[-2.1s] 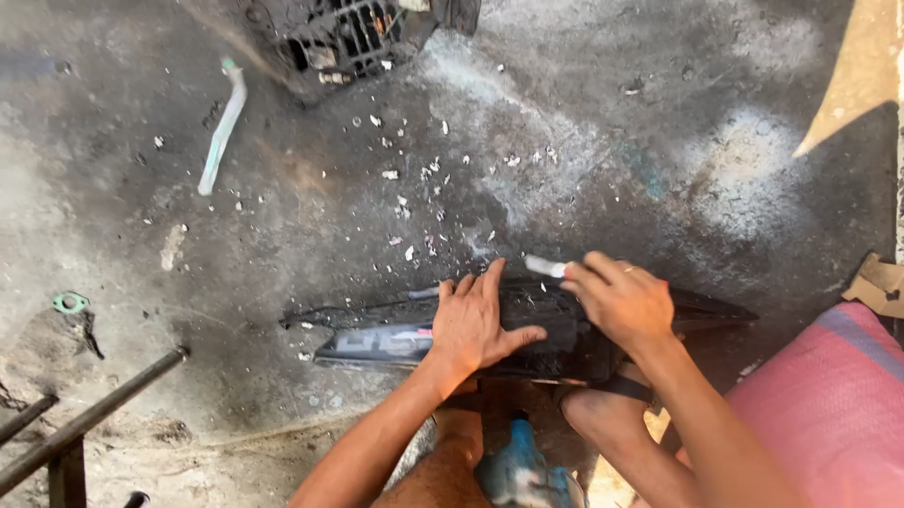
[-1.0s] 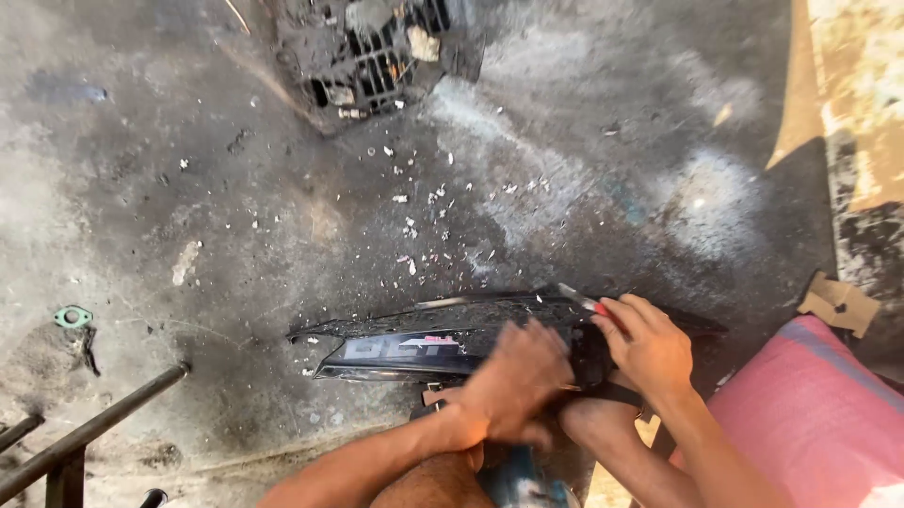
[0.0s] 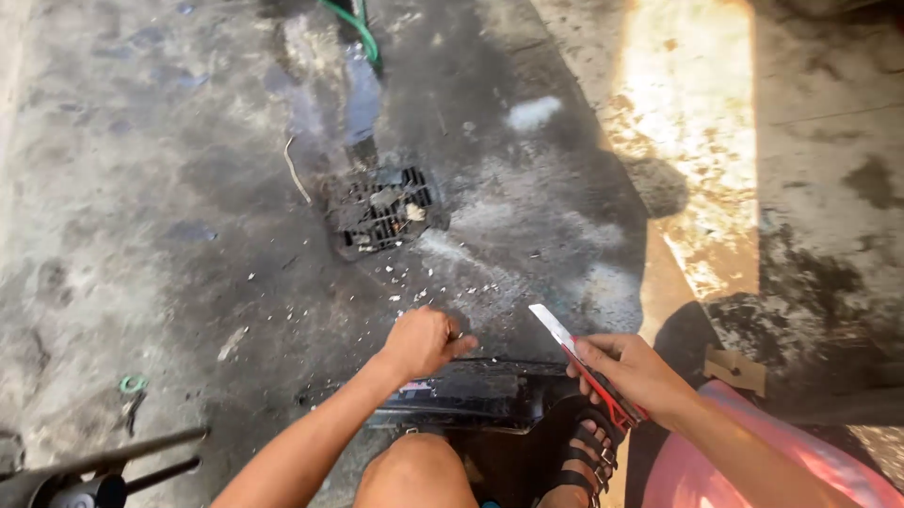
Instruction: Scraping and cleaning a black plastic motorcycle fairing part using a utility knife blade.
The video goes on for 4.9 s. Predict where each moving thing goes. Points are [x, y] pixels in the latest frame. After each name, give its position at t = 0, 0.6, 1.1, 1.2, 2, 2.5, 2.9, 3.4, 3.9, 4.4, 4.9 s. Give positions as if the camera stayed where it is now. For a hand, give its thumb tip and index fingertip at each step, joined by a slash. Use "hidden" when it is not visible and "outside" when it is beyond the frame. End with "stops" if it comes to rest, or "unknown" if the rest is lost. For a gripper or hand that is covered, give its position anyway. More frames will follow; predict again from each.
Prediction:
black plastic motorcycle fairing: [480, 392] [460, 389] [460, 376] [459, 375] [465, 363] [470, 374] [468, 374] [469, 369] [472, 368] stops
red utility knife: [585, 364] [515, 360] [509, 356] [506, 364] [501, 365] [486, 340] [484, 346] [479, 350] [493, 334] [508, 377] [502, 376]
left hand: [471, 342]/[439, 347] [447, 390]/[431, 359] [458, 357]/[448, 345] [455, 352]/[450, 342] [440, 338]/[437, 325] [426, 329]/[423, 333] [425, 329]/[423, 332] [418, 322]/[420, 316] [420, 325]/[419, 322] [480, 395]/[467, 341] [479, 387]/[464, 341]
right hand: [578, 346]/[566, 363] [516, 362]/[507, 354] [514, 354]/[502, 346] [512, 361]/[499, 355] [507, 374]/[497, 362] [482, 348]/[475, 345] [480, 354]/[473, 351] [473, 355]/[466, 353] [492, 339]/[485, 332] [510, 384]/[500, 370] [498, 384]/[492, 367]

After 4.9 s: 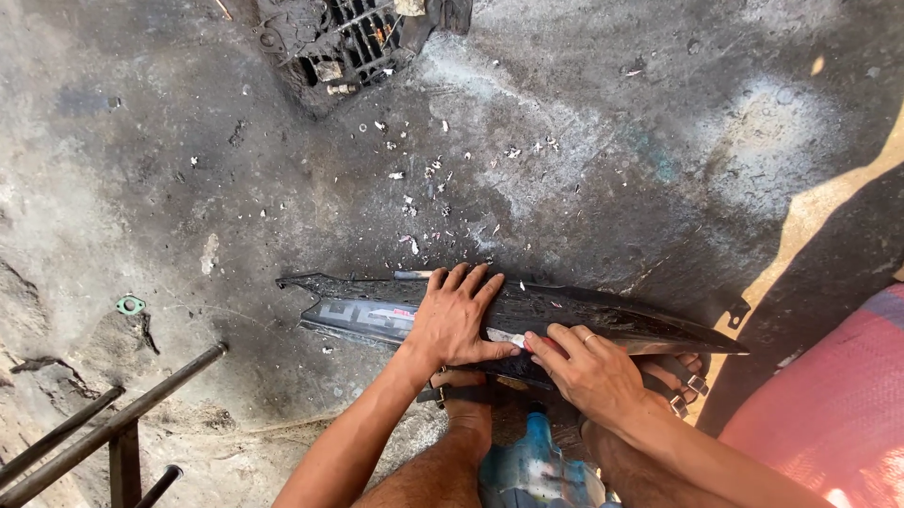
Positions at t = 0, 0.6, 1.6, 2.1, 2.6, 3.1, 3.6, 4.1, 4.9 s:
left hand: [515, 351]/[495, 274] [523, 350]/[492, 280] [525, 353]/[496, 280] [530, 347]/[496, 282] [530, 356]/[498, 283] [534, 350]/[497, 285] stops

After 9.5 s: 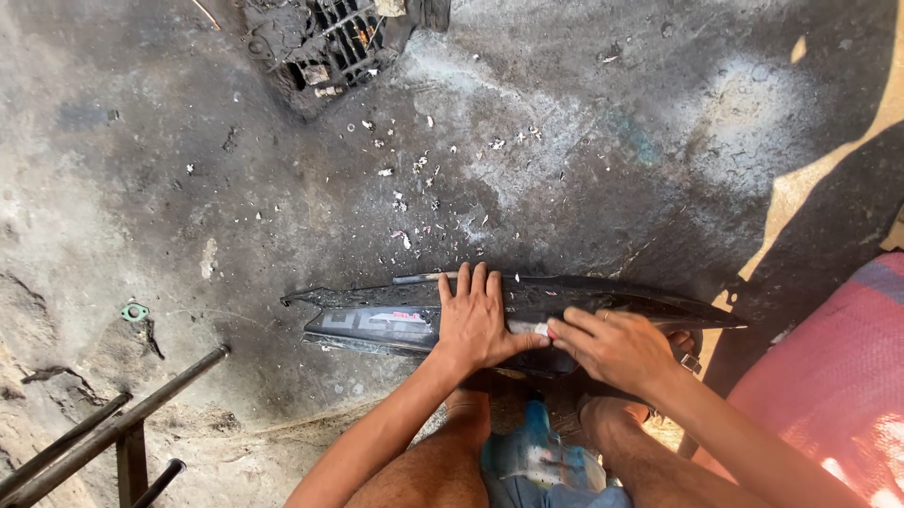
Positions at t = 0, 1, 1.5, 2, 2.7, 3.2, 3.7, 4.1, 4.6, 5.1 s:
red utility knife: [559, 332] [564, 308] [566, 328] [582, 299] [611, 273] [618, 278] [569, 332] [551, 335] stops
left hand: [550, 341]/[493, 276] [547, 315]/[493, 285] [550, 340]/[499, 276] [526, 351]/[501, 271] [545, 389]/[563, 315] [533, 376]/[545, 313] [470, 290]/[467, 292] [529, 357]/[508, 274] [532, 335]/[504, 270] [533, 345]/[508, 275]
right hand: [561, 340]/[553, 329] [560, 315]/[557, 303] [562, 333]/[560, 321] [578, 306]/[573, 290] [607, 282]/[613, 263] [613, 286]/[615, 270] [572, 347]/[558, 324] [551, 347]/[542, 329] [551, 339]/[539, 319] [550, 344]/[539, 328]

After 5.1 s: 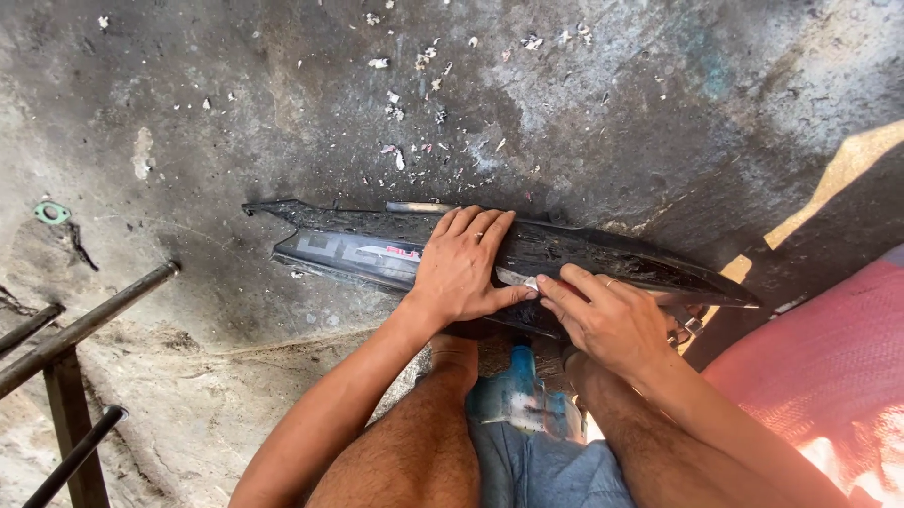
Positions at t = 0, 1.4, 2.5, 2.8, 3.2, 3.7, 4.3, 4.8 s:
red utility knife: [551, 288] [551, 280] [591, 244] [570, 293] [563, 285] [559, 277] [558, 278] [559, 269]
left hand: [530, 296]/[510, 213] [536, 290]/[503, 206] [522, 278]/[496, 204] [478, 223]/[480, 207] [524, 292]/[506, 216] [525, 284]/[500, 216] [531, 283]/[498, 213] [532, 277]/[494, 214]
right hand: [551, 298]/[541, 278] [549, 293]/[541, 277] [591, 255]/[590, 233] [566, 298]/[561, 287] [545, 287]/[543, 275] [546, 278]/[545, 270] stops

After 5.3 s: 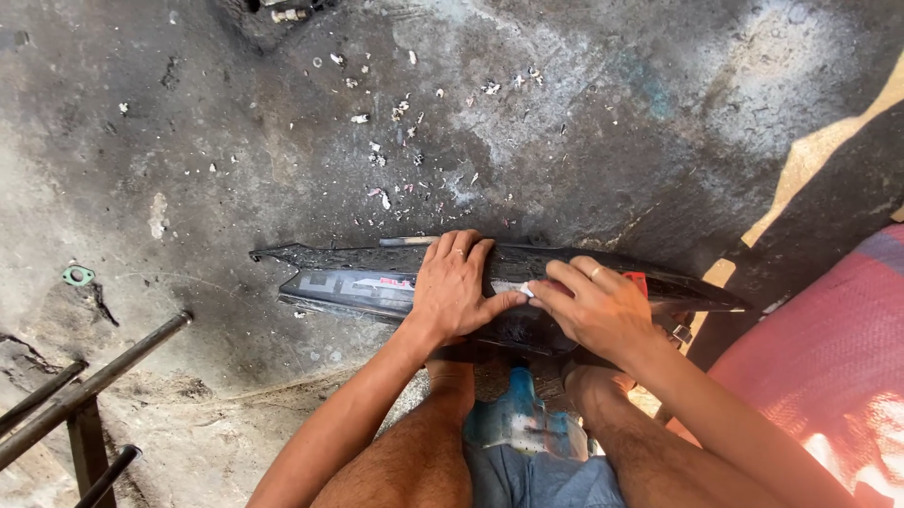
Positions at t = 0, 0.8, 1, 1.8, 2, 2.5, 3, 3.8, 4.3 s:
red utility knife: [551, 288] [549, 292] [549, 292] [569, 286] [563, 306] [564, 294] stops
left hand: [523, 297]/[488, 243] [520, 301]/[489, 246] [519, 305]/[489, 244] [522, 324]/[481, 222] [529, 319]/[492, 229] [530, 305]/[494, 233] [536, 306]/[499, 234] [541, 310]/[503, 233] [538, 307]/[503, 245]
right hand: [535, 295]/[539, 288] [534, 296]/[538, 289] [533, 300]/[537, 293] [557, 289]/[554, 280] [547, 310]/[547, 302] [547, 297]/[548, 291] [549, 299]/[549, 293] [551, 301]/[553, 295] [553, 297]/[556, 293]

